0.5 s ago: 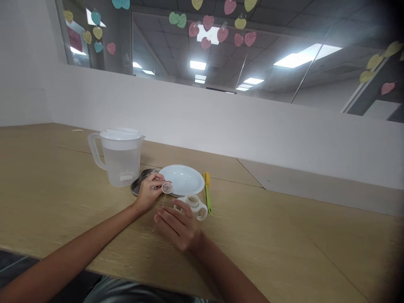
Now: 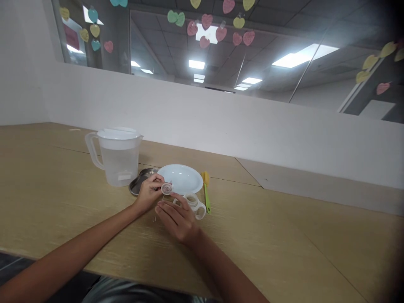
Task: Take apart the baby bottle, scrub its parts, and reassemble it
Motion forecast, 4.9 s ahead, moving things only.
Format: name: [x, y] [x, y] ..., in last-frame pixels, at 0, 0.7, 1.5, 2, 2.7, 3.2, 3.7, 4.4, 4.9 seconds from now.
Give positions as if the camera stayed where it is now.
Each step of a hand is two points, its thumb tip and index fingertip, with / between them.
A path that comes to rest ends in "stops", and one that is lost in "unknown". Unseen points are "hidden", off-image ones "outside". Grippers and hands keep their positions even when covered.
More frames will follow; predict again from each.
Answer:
bottle straw with round disc top: [167, 189] [169, 192] [169, 192] [168, 193] [168, 193] [166, 191] [159, 176] [177, 179] [194, 156]
thin wire straw brush: [160, 205] [160, 205] hidden hidden [165, 207] [163, 210] [194, 179] [192, 181] [192, 181]
left hand: [169, 187]/[171, 188] [171, 190]/[174, 189] [171, 192]/[174, 195] [172, 192]/[172, 195] [169, 189]/[172, 188] [167, 186]/[170, 186] [159, 176]/[162, 178] [176, 177]/[178, 178] [197, 162]/[199, 160]
right hand: [160, 211]/[156, 211] [166, 202]/[161, 202] [168, 199]/[166, 198] [172, 194]/[169, 194] [164, 216]/[160, 219] [162, 226]/[157, 230] [200, 191]/[196, 191] [206, 182]/[204, 184] [204, 183]/[202, 185]

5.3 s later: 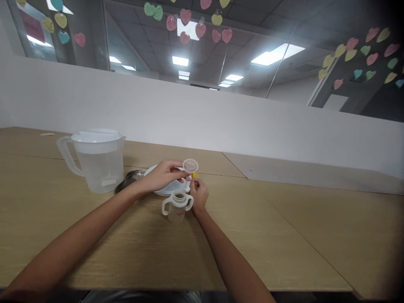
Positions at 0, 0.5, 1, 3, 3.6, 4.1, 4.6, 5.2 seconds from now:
clear baby bottle with white handles: [177, 207] [177, 207] [177, 207] [177, 207] [177, 207] [177, 207] [153, 253] [153, 243]
bottle straw with round disc top: [190, 167] [188, 167] [182, 193] [178, 196] [178, 196] hidden hidden hidden
white screw collar with nipple: hidden hidden hidden outside [192, 196] [177, 194] [153, 241] [152, 234]
left hand: [191, 174]/[196, 174] [189, 175]/[195, 176] [183, 197]/[185, 206] unknown
right hand: [192, 179]/[191, 182] [192, 179]/[190, 182] [193, 179]/[191, 183] outside [190, 195]/[197, 188] [173, 193]/[176, 187] [154, 237]/[166, 222] [164, 226]/[159, 211]

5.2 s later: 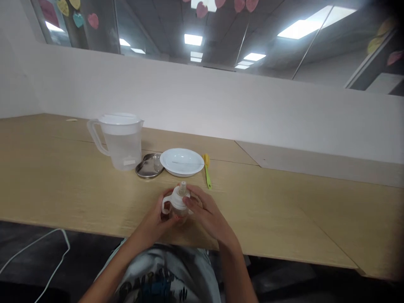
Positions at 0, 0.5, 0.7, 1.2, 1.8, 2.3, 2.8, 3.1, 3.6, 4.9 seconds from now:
clear baby bottle with white handles: [177, 207] [176, 204] [176, 207] [177, 204] [174, 201] [184, 184] stops
white screw collar with nipple: [181, 195] [178, 194] [179, 196] [180, 192] [178, 189] [184, 173] stops
clear plastic bottle cap: [157, 162] [157, 162] [157, 162] [157, 162] [157, 162] [157, 162] [166, 159] [172, 157] [184, 154] [185, 166]
left hand: [182, 216]/[175, 191] [178, 215]/[172, 191] [178, 216]/[172, 192] [179, 214]/[172, 193] [177, 211]/[166, 186] [177, 219]/[179, 197] [181, 227]/[186, 218] [180, 226]/[188, 215] [180, 226]/[187, 214] [186, 211]/[189, 188]
right hand: [184, 197]/[179, 186] [186, 203]/[189, 186] [182, 209]/[189, 188] [178, 199]/[184, 180] [173, 192]/[180, 176] [172, 160]/[188, 139] [149, 164]/[152, 158] [150, 157]/[149, 154] [181, 160]/[178, 148] [186, 179]/[180, 165]

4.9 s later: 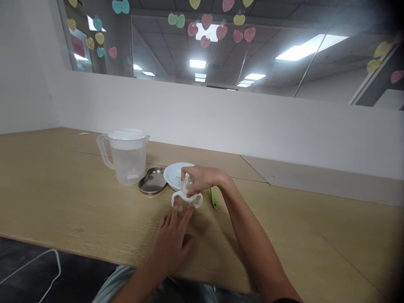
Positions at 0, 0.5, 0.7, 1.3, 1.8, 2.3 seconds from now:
right hand: [189, 197]/[183, 181] [190, 199]/[184, 181] [190, 198]/[183, 181] [182, 190]/[181, 182] [182, 184]/[183, 183] [185, 190]/[184, 181]

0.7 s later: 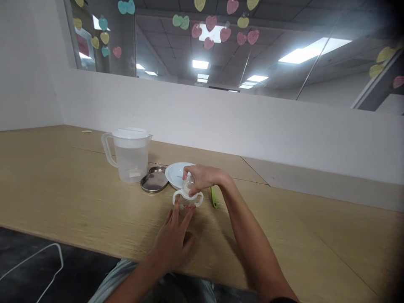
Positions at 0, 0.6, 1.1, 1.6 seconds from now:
right hand: [192, 197]/[185, 180] [184, 188]/[183, 181] [184, 183]/[185, 182] [187, 189]/[186, 180]

